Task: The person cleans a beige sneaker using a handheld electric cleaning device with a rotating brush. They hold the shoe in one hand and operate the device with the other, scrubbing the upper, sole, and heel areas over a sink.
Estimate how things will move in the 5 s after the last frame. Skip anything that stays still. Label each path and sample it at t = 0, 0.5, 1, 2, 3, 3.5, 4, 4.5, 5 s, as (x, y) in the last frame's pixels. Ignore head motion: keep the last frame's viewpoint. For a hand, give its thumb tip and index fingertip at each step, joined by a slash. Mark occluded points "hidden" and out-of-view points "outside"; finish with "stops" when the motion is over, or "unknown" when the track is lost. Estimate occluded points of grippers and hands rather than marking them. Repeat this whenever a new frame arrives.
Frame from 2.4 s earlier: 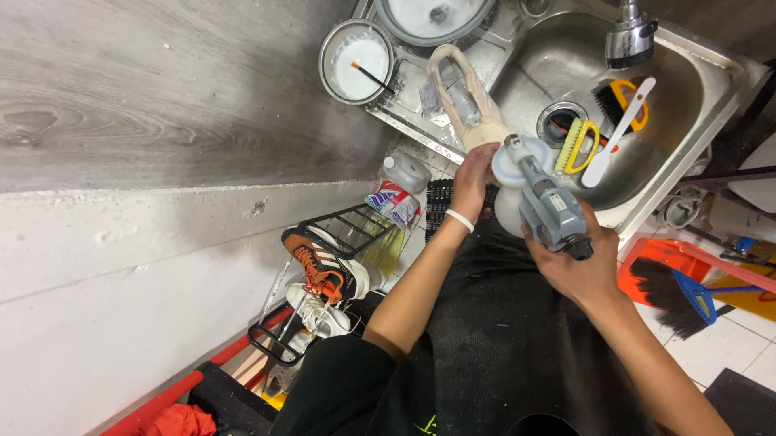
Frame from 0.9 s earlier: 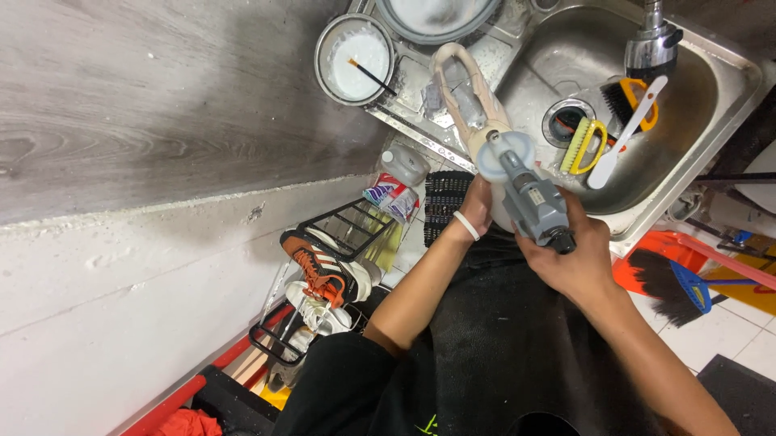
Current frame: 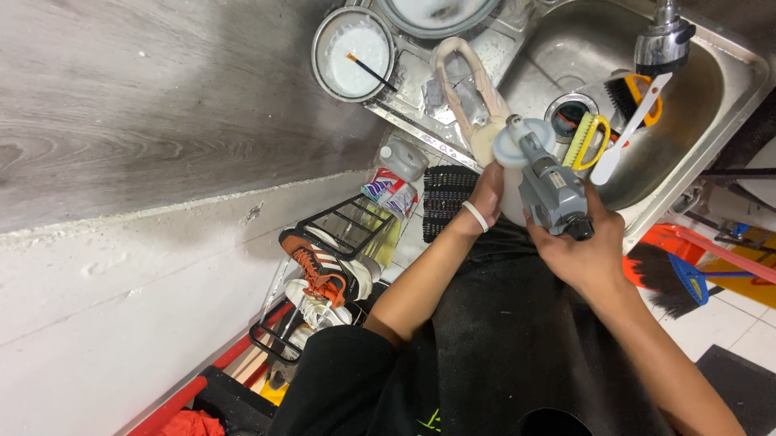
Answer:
beige sneaker: (470, 97) (470, 97) (470, 97) (475, 100) (474, 98) (472, 95) (470, 96) (470, 97) (471, 116)
gray electric cleaning gun with white bottle: (544, 182) (544, 185) (543, 187) (546, 196) (545, 186) (540, 181) (542, 178) (544, 176) (595, 206)
crumpled clear plastic piece: (438, 96) (438, 96) (438, 96) (457, 97) (459, 100) (453, 113) (450, 115) (448, 117) (441, 116)
left hand: (507, 151)/(514, 146) (508, 151)/(511, 147) (510, 156)/(510, 152) (455, 87)/(457, 81) (482, 114)/(481, 108) (478, 133)/(481, 107) (479, 134)/(480, 108) (504, 150)/(473, 115) (484, 157)/(454, 129)
right hand: (522, 213)/(556, 183) (530, 217)/(562, 190) (536, 220)/(568, 190) (541, 229)/(559, 195) (533, 220)/(565, 190) (528, 219)/(557, 185) (530, 219)/(553, 191) (531, 215)/(554, 188) (576, 226)/(597, 230)

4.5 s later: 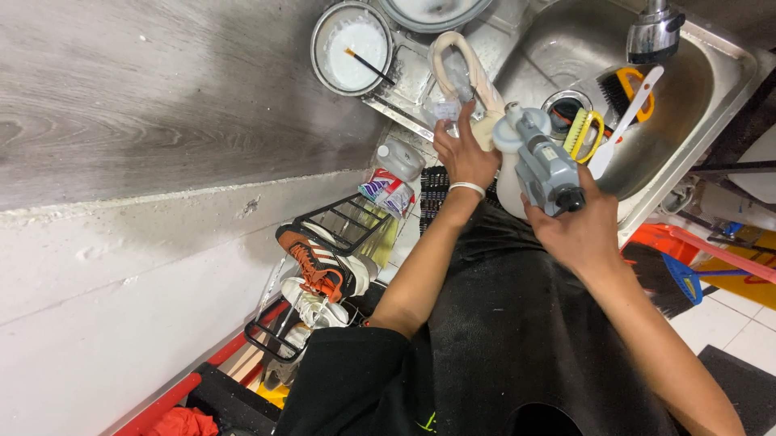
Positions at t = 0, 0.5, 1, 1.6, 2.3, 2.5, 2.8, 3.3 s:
beige sneaker: (468, 90) (469, 107) (490, 108) (477, 101) (439, 98) stops
gray electric cleaning gun with white bottle: (541, 162) (591, 190) (602, 200) (641, 221) (639, 207) (565, 183) (549, 172) (530, 181)
crumpled clear plastic piece: (446, 110) (442, 109) (461, 105) (461, 100) hidden hidden hidden hidden
left hand: (501, 143)/(471, 108) (481, 149)/(452, 120) (480, 143)/(478, 122) (462, 114)/(444, 91) (476, 171)/(479, 154) (510, 165)/(518, 165) (514, 151)/(531, 151) (497, 160)/(512, 158)
right hand: (529, 201)/(551, 174) (573, 211)/(593, 215) (583, 220)/(604, 234) (617, 243)/(637, 241) (600, 229)/(624, 235) (554, 211)/(579, 210) (525, 201)/(554, 192) (515, 197)/(543, 184)

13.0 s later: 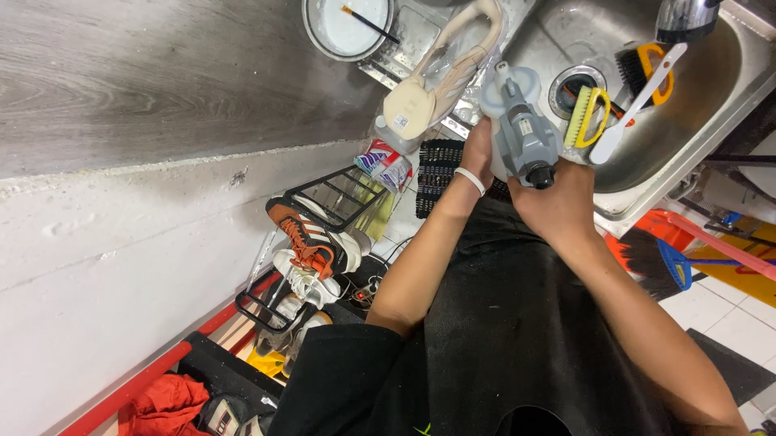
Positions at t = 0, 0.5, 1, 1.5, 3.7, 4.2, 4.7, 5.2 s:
gray electric cleaning gun with white bottle: (521, 128) (490, 131) (487, 133) (484, 134) (512, 147) (512, 149) (520, 150) (508, 152)
right hand: (513, 173)/(522, 165) (474, 157)/(489, 193) (465, 167)/(474, 201) (465, 169)/(474, 204) (504, 178)/(517, 214) (504, 181)/(517, 216) (513, 181)/(523, 217) (502, 185)/(516, 219)

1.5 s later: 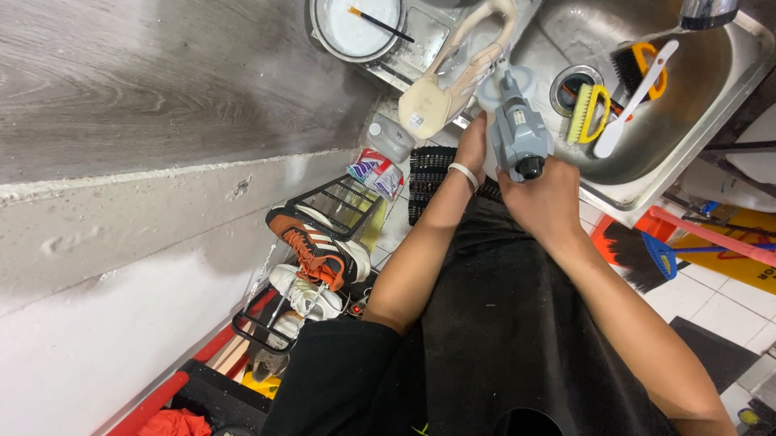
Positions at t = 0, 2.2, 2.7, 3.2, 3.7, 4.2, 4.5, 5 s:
gray electric cleaning gun with white bottle: (517, 125) (545, 136) (544, 139) (553, 139) (540, 141) (529, 146) (541, 143) (523, 148)
left hand: (489, 106)/(507, 114) (512, 126)/(526, 139) (512, 128)/(522, 138) (517, 125)/(529, 137) (508, 129)/(520, 140) (498, 135)/(509, 144) (506, 133)/(519, 145) (496, 137)/(508, 144)
right hand: (509, 158)/(524, 192) (551, 164)/(569, 199) (550, 167)/(569, 202) (560, 167)/(576, 202) (549, 171)/(568, 204) (538, 175)/(563, 208) (548, 175)/(568, 208) (533, 178)/(559, 211)

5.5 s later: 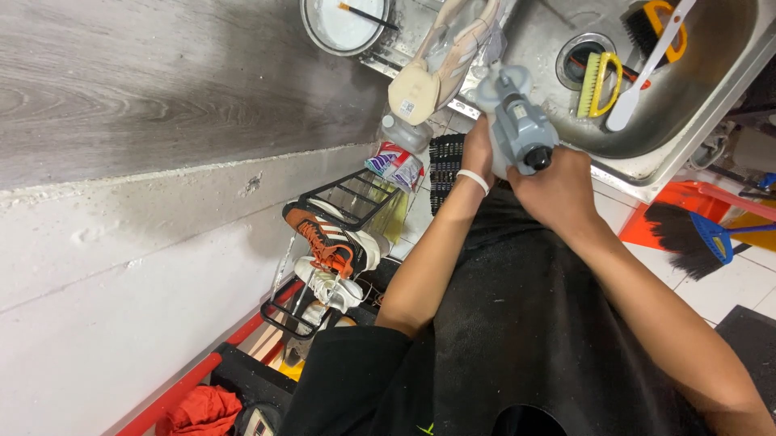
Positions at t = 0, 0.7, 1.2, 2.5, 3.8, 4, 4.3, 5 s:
beige sneaker: (445, 55) (443, 52) (477, 56) stops
gray electric cleaning gun with white bottle: (518, 121) (546, 130) (577, 152) (566, 137) (564, 134) (562, 142) (564, 140) (577, 135)
left hand: (493, 114)/(509, 123) (412, 88)/(395, 96) (456, 111)/(425, 104) (465, 112)/(426, 105) stops
right hand: (514, 151)/(537, 184) (546, 169)/(562, 193) (571, 198)/(588, 210) (567, 175)/(588, 192) (564, 174)/(584, 190) (565, 178)/(586, 194) (562, 177)/(584, 194) (575, 174)/(600, 198)

